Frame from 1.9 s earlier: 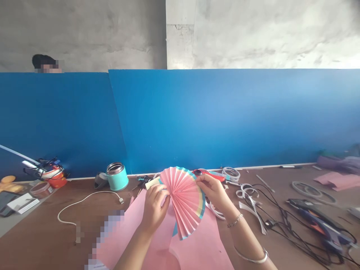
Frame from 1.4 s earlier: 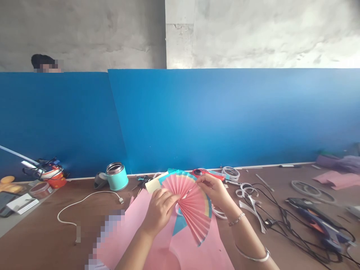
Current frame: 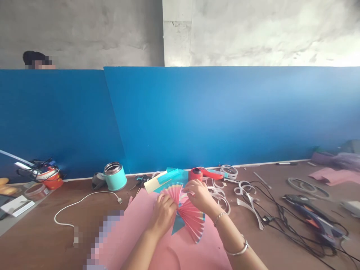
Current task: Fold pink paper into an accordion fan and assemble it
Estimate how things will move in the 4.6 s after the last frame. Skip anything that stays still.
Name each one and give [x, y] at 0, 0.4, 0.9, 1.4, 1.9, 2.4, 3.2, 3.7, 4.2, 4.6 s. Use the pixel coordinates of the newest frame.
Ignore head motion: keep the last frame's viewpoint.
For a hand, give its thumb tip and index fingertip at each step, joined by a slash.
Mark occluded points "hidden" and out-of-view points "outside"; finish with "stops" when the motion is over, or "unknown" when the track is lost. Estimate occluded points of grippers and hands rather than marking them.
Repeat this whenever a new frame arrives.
pink pleated paper fan with blue and yellow edge: [183, 210] [184, 214] [183, 215] [183, 215] [183, 212] [180, 204] [179, 201] [177, 199] [176, 197] [172, 197]
right hand: [190, 193]/[183, 193] [193, 206]/[181, 203] [189, 211]/[181, 207] [191, 207]/[181, 207] [188, 203]/[184, 205] [189, 198]/[185, 200] [188, 196]/[183, 197] [181, 200]/[181, 201] [186, 199]/[182, 200] [182, 198]/[177, 200]

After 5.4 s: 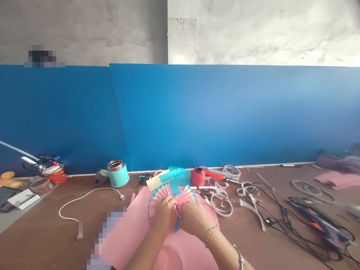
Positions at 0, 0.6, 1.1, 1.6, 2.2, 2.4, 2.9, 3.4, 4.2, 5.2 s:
pink pleated paper fan with blue and yellow edge: [177, 201] [178, 201] [176, 200] [177, 200] [178, 204] [178, 204] [178, 203] [178, 203] [176, 200] [181, 193]
left hand: [171, 204]/[177, 209] [169, 205]/[175, 204] [168, 206]/[170, 206] [168, 201]/[171, 208] [168, 206]/[173, 203] [169, 206]/[173, 203] [167, 207]/[172, 203] [169, 212]/[175, 210] [162, 209]/[167, 211] [167, 189]/[170, 188]

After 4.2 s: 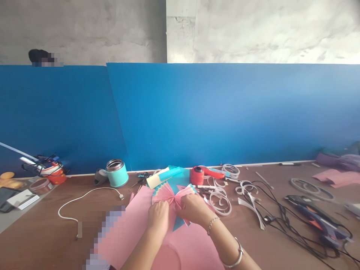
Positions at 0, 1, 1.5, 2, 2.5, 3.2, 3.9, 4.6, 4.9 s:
pink pleated paper fan with blue and yellow edge: [175, 199] [180, 192] [180, 183] [177, 202] [175, 209] [177, 212] [182, 189] [183, 186] [183, 186]
left hand: [161, 208]/[166, 211] [166, 188]/[169, 187] [168, 187]/[167, 184] [163, 184]/[161, 181] [168, 193]/[171, 192] [172, 201]/[178, 208] [169, 183]/[166, 174] [175, 193]/[167, 178] [172, 194]/[169, 175]
right hand: [182, 209]/[187, 216] [185, 194]/[179, 181] [185, 180]/[188, 167] [195, 177]/[193, 170] [187, 193]/[177, 185] [185, 199]/[176, 207] [203, 173]/[203, 175] stops

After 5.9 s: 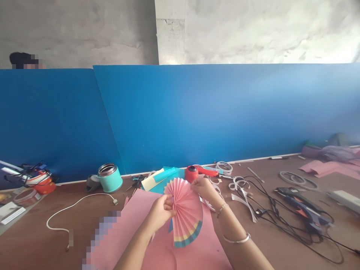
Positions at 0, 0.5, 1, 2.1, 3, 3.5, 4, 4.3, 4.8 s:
pink pleated paper fan with blue and yellow edge: [182, 209] [184, 219] [187, 221] [184, 217] [184, 216] [181, 214] [179, 206] [180, 202] [180, 201]
left hand: [175, 212]/[174, 196] [166, 210]/[171, 210] [170, 215]/[174, 218] [180, 220]/[179, 224] [178, 220]/[180, 222] [172, 215]/[176, 218] [169, 209]/[175, 211] [171, 207]/[176, 211] [171, 206]/[176, 212]
right hand: [193, 188]/[193, 189] [195, 197]/[193, 198] [195, 196]/[192, 198] [192, 193]/[190, 195] [193, 191]/[191, 194] [192, 190]/[189, 191] [190, 184]/[189, 185] [194, 179]/[192, 180] [194, 178]/[192, 179]

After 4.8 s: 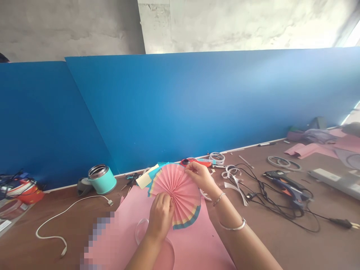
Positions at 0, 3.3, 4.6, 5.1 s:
pink pleated paper fan with blue and yellow edge: [175, 195] [157, 192] [165, 188] [161, 193]
right hand: [187, 171]/[186, 172] [169, 192]/[167, 192] [177, 186]/[172, 189] [172, 190]/[167, 194]

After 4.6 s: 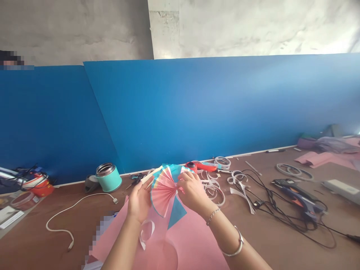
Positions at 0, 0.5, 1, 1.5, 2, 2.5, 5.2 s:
pink pleated paper fan with blue and yellow edge: [170, 190] [165, 194] [168, 191] [166, 195] [167, 192] [167, 192] [156, 198]
left hand: [147, 180]/[156, 177] [150, 187]/[147, 181] [170, 195]/[172, 188] [161, 184]/[162, 183] [149, 184]/[147, 179] [167, 189]/[170, 188] [155, 189]/[159, 194]
right hand: [181, 188]/[177, 191] [176, 193]/[172, 196] [173, 190]/[172, 191] [170, 199]/[170, 201] [170, 195]/[171, 198] [170, 195]/[171, 198] [191, 178]/[185, 178]

